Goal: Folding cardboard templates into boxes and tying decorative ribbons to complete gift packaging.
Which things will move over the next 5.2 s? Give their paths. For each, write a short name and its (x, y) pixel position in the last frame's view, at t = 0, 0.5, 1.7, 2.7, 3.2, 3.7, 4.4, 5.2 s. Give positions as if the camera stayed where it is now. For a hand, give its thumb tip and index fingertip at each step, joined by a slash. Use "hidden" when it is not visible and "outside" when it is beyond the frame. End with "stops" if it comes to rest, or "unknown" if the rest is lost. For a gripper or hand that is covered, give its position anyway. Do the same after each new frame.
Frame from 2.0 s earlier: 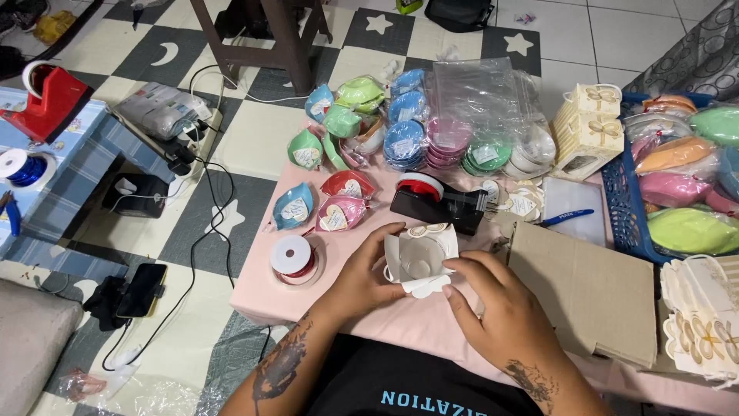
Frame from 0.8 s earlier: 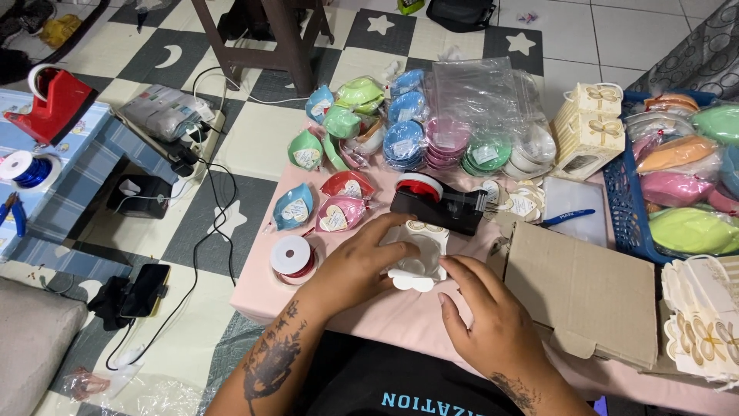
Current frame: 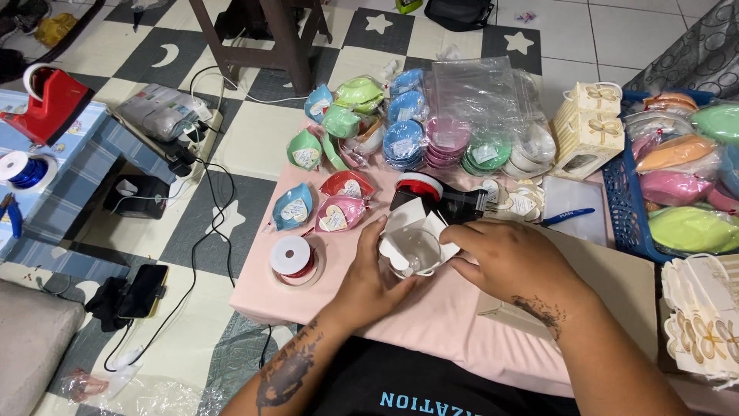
small cream cardboard gift box with gold bow flaps: (416, 243) (413, 239) (416, 239) (417, 237) (415, 239) (412, 239) (423, 249) (411, 259)
left hand: (418, 279)/(383, 217) (416, 271)/(407, 262) (410, 254)/(401, 248) (422, 267)/(416, 257) (415, 270)/(403, 274) (394, 260)/(385, 241) (399, 232)/(407, 223) (398, 237)/(401, 227)
right hand: (460, 263)/(448, 244) (438, 273)/(443, 265) (433, 249)/(435, 258) (436, 262)/(431, 254) (440, 263)/(436, 261) (433, 262)/(419, 246) (454, 226)/(438, 199) (434, 250)/(421, 248)

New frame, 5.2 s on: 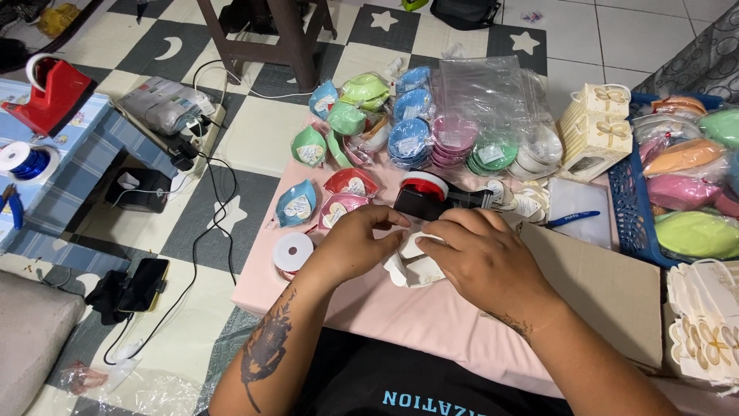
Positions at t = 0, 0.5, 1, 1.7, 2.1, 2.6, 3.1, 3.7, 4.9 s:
left hand: (403, 236)/(406, 226) (397, 235)/(394, 236) (384, 262)/(408, 245) (407, 277)/(411, 259) (402, 281)/(408, 266) (409, 288)/(410, 270) (413, 291)/(402, 268) (417, 290)/(408, 265) (400, 271)/(400, 269)
right hand: (439, 250)/(426, 248) (443, 247)/(432, 245) (456, 241)/(430, 236) (454, 276)/(445, 248) (443, 297)/(429, 271) (453, 303)/(424, 274) (443, 310)/(441, 293) (451, 306)/(448, 278) (438, 270)/(433, 264)

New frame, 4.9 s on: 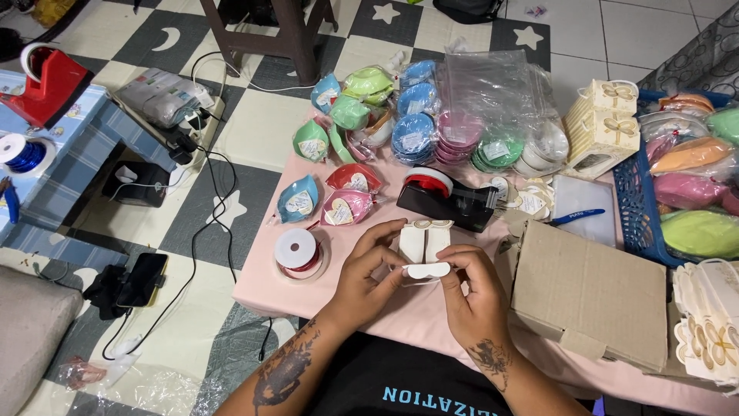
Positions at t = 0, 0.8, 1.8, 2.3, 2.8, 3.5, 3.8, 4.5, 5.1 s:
left hand: (407, 268)/(407, 265) (398, 254)/(405, 248) (396, 228)/(397, 206) (415, 230)/(422, 215) (413, 229)/(416, 221) (422, 228)/(429, 223) (422, 230)/(428, 221) (421, 226)/(421, 221) (416, 291)/(413, 246)
right hand: (445, 267)/(440, 261) (426, 276)/(426, 260) (465, 258)/(472, 230) (450, 234)/(447, 221) (443, 229)/(438, 224) (462, 248)/(441, 245) (445, 225)/(438, 220) (441, 225)/(440, 223) (434, 292)/(430, 255)

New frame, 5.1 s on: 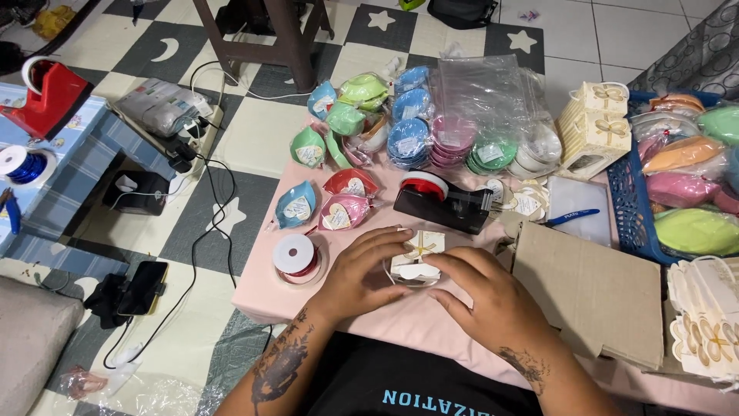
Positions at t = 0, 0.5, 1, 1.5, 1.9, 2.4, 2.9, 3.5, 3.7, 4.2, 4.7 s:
small cream cardboard gift box with gold bow flaps: (417, 257) (419, 255) (418, 254) (418, 254) (418, 258) (416, 266) (415, 265) (412, 261) (416, 262) (451, 273) (460, 283)
left hand: (414, 293)/(410, 249) (406, 258)/(408, 249) (404, 256)/(408, 254) (396, 274)/(410, 257) (404, 279)/(409, 269) (408, 292)/(408, 281) (417, 280)/(415, 277) (416, 277)/(413, 274) (426, 289)/(412, 253) (452, 298)/(447, 240) (458, 302)/(455, 255)
right hand: (431, 294)/(427, 257) (439, 258)/(434, 247) (438, 263)/(436, 259) (424, 276)/(420, 271) (453, 257)/(439, 247) (427, 278)/(422, 257) (438, 277)/(423, 253) (427, 257)/(427, 258) (430, 249)/(429, 250) (469, 249)/(456, 237) (482, 276)/(467, 261)

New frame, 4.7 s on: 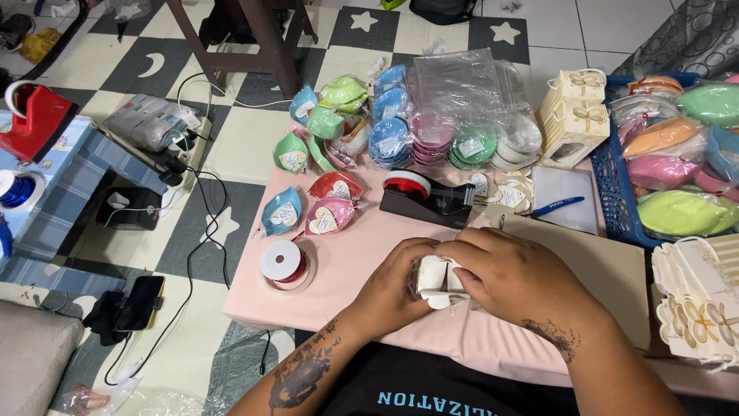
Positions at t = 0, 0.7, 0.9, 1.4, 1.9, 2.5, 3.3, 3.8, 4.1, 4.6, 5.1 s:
left hand: (442, 299)/(436, 253) (462, 326)/(451, 290) (465, 304)/(443, 292) (447, 286)/(446, 273) (442, 268)/(442, 260) (438, 263)/(451, 260) (443, 263)/(449, 247) (444, 266)/(447, 251) (417, 260)/(449, 262) (443, 265)/(454, 266) (452, 261)/(461, 260)
right hand: (463, 273)/(447, 258) (467, 273)/(457, 254) (464, 276)/(454, 255) (473, 275)/(459, 255) (475, 274)/(457, 257) (479, 266)/(462, 253) (463, 266)/(455, 255) (466, 279)/(453, 268) (472, 279)/(453, 272) (467, 281)/(456, 274) (452, 282)/(466, 275)

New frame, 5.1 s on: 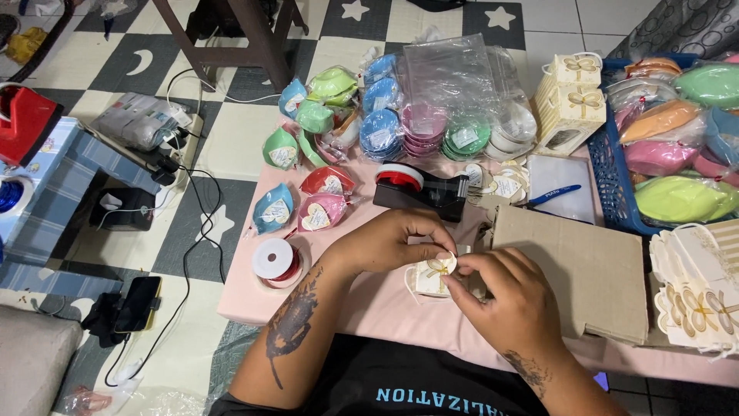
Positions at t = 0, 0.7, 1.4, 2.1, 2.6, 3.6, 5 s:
left hand: (446, 255)/(455, 253) (441, 254)/(446, 254) (444, 296)/(438, 249) (425, 275)/(412, 261) (421, 263)/(417, 253) (424, 269)/(426, 257) (435, 250)/(432, 251)
right hand: (446, 276)/(460, 269) (438, 278)/(444, 281) (454, 287)/(447, 259) (452, 271)/(445, 262) (456, 276)/(456, 270) (456, 273)/(459, 270) (453, 297)/(454, 284)

